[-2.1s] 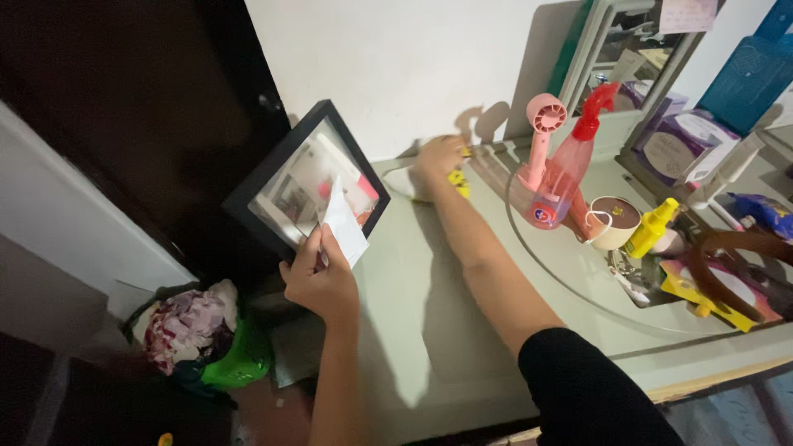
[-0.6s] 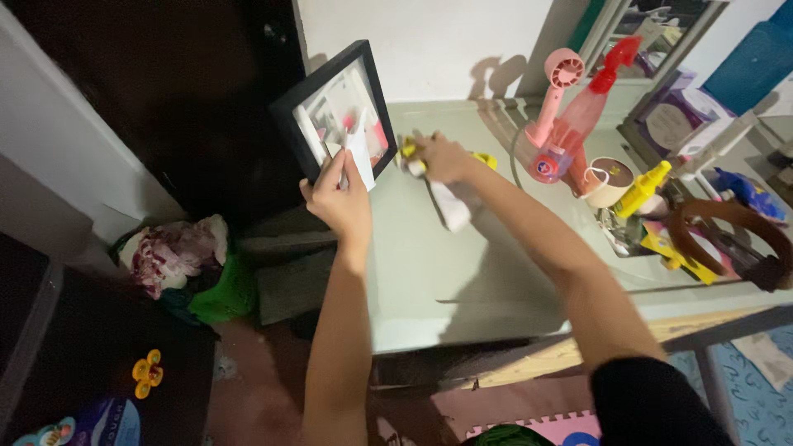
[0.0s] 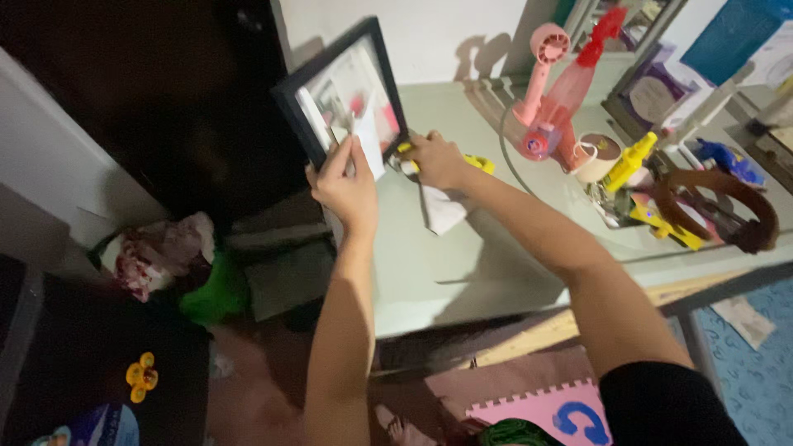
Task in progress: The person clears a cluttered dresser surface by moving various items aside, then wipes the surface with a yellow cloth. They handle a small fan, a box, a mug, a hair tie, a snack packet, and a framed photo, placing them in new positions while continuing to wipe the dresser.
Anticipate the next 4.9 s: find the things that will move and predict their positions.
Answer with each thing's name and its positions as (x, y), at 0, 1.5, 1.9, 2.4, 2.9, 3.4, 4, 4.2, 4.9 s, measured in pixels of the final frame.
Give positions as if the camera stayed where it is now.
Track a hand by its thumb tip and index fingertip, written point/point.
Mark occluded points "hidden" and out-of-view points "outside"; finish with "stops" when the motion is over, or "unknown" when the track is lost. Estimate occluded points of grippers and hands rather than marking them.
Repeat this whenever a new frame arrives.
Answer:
black picture frame with white paper: (344, 102) (346, 111) (352, 113) (396, 125) (395, 122) (402, 132) stops
yellow and white cloth: (444, 188) (606, 243) (613, 244) stops
left hand: (354, 141)/(351, 138) (352, 148)/(350, 149) (354, 146)/(347, 145) (386, 149)/(380, 143) (387, 150)/(382, 144) (393, 152)/(388, 146) (399, 152)/(392, 146) stops
right hand: (415, 183)/(397, 164) (561, 233)/(545, 200) (516, 186)/(503, 180) (496, 171)/(496, 177) (505, 192)/(510, 183) (507, 176)/(502, 182) (509, 198)/(513, 192) (508, 191)/(510, 187) (509, 196)/(503, 187)

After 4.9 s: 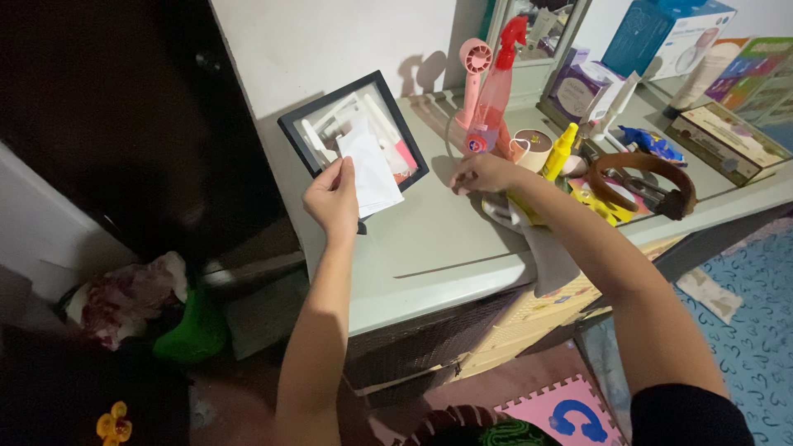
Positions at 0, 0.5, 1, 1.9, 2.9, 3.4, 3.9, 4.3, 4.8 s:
black picture frame with white paper: (353, 142) (351, 143) (351, 142) (381, 156) (382, 163) (375, 160) (352, 151) (311, 145) (339, 147)
left hand: (348, 162)/(342, 158) (346, 162)/(339, 158) (346, 162)/(340, 158) (364, 162)/(362, 156) (367, 162)/(363, 157) (364, 164)/(365, 161) (335, 162)/(335, 160) (299, 158)/(300, 154) (326, 157)/(326, 154)
right hand: (461, 194)/(455, 186) (475, 181)/(470, 180) (463, 209)/(466, 204) (404, 152)/(398, 150) (376, 146)/(377, 140) (369, 155)/(369, 148) (419, 155)/(415, 142) (383, 240)/(380, 230) (402, 214)/(401, 213)

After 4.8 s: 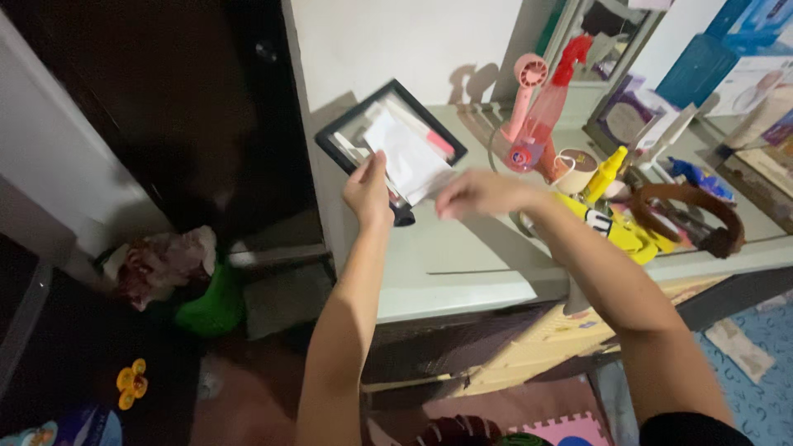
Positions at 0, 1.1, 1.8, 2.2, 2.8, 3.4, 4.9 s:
black picture frame with white paper: (392, 146) (401, 169) (323, 147) (307, 128) (304, 120) (307, 114) (225, 185)
yellow and white cloth: (592, 228) (592, 228) (510, 235) (449, 140) (395, 147) (464, 140) (517, 278)
left hand: (379, 154)/(378, 152) (394, 165)/(394, 168) (312, 152)/(313, 149) (309, 149)/(310, 144) (313, 151)/(313, 149) (319, 149)/(316, 145) (225, 210)/(226, 205)
right hand: (447, 216)/(445, 215) (401, 165)/(398, 158) (507, 257)/(480, 222) (443, 144)/(449, 119) (362, 159)/(359, 137) (460, 128)/(466, 111) (473, 265)/(470, 231)

